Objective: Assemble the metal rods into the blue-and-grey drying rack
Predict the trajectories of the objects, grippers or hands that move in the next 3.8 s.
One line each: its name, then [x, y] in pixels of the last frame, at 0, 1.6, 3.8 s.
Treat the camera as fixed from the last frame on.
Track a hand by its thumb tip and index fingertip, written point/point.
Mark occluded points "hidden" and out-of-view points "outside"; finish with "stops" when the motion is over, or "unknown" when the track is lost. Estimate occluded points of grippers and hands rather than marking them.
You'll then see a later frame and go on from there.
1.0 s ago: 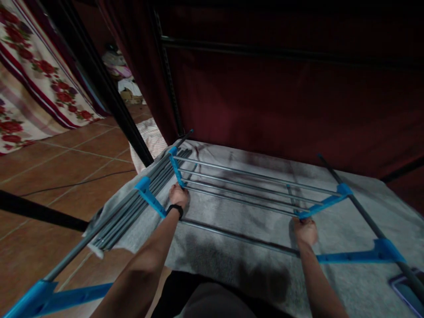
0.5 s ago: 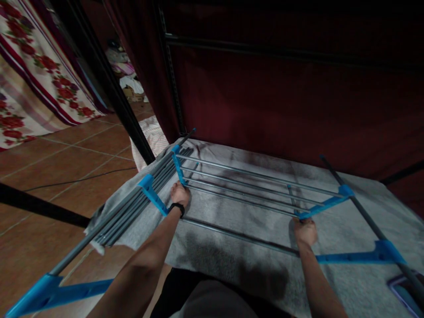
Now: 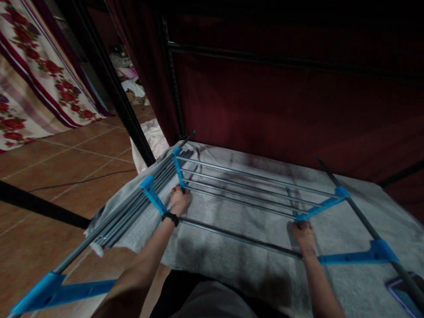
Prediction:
blue-and-grey drying rack: [238, 207] [239, 201] [235, 195]
left hand: [186, 192]/[182, 187] [202, 218]/[202, 218] [201, 216]/[202, 213]
right hand: [295, 224]/[298, 222] [312, 245]/[313, 242] unknown

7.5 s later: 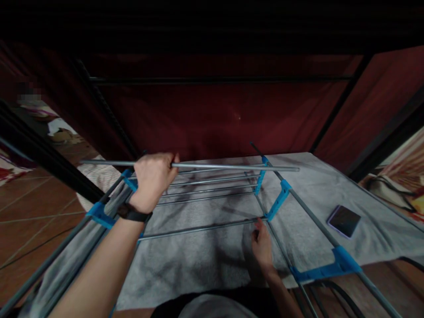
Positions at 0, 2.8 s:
grey metal rod: [192, 166] [212, 236]
left hand: [174, 158]/[166, 164] [156, 237]/[154, 244]

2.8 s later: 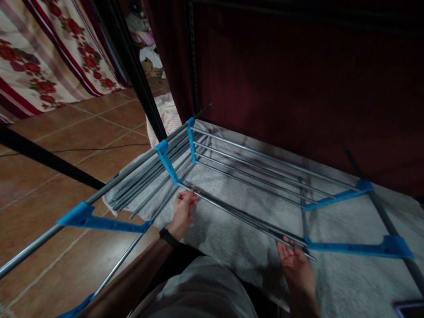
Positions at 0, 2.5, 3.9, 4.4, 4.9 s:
grey metal rod: [240, 221] [235, 197] [250, 196] [251, 203] [247, 197]
left hand: [194, 191]/[189, 195] [194, 183]/[195, 179] [212, 172]/[211, 174] [218, 188]/[216, 184] [215, 189]/[217, 187]
right hand: [293, 248]/[294, 244] [294, 215]/[296, 213] [289, 213]/[291, 210] stops

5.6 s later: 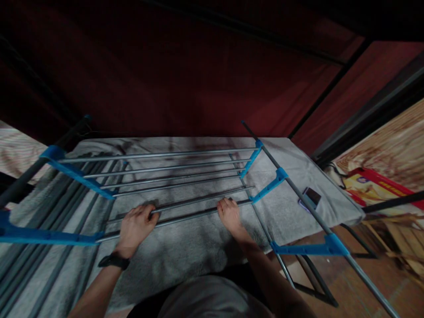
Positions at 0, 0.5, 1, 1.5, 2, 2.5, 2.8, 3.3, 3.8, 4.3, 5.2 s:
grey metal rod: [189, 202] [190, 205] [188, 210] [182, 215] [193, 219] [195, 219] [195, 220] [195, 219] [195, 219] [186, 219] [188, 217]
left hand: [155, 212]/[154, 213] [151, 218]/[150, 220] [145, 222]/[144, 222] [146, 221]/[148, 216] [148, 223]/[156, 212] [150, 226]/[161, 214] [150, 227]/[162, 214] [160, 226]/[162, 218] [163, 227]/[162, 221] [161, 224]/[157, 220] [160, 225]/[154, 222]
right hand: [219, 205]/[216, 210] [226, 207]/[226, 200] [244, 195]/[241, 196] [245, 203]/[243, 203] [247, 207]/[245, 208] [247, 206]/[246, 208] [246, 206]/[246, 207] [247, 206]/[246, 206] [246, 206]/[247, 207] [247, 205]/[246, 209] [246, 202]/[245, 206]

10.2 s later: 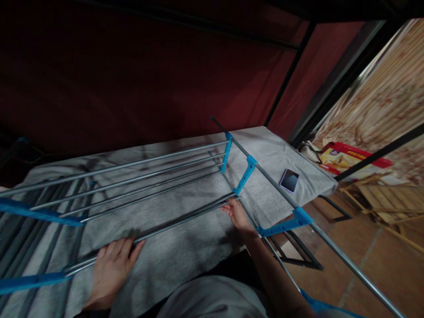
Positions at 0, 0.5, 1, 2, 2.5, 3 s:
left hand: [139, 247]/[136, 241] [135, 253]/[143, 238] [139, 254]/[146, 239] [133, 253]/[138, 240] [131, 250]/[136, 237] [129, 243]/[134, 232]

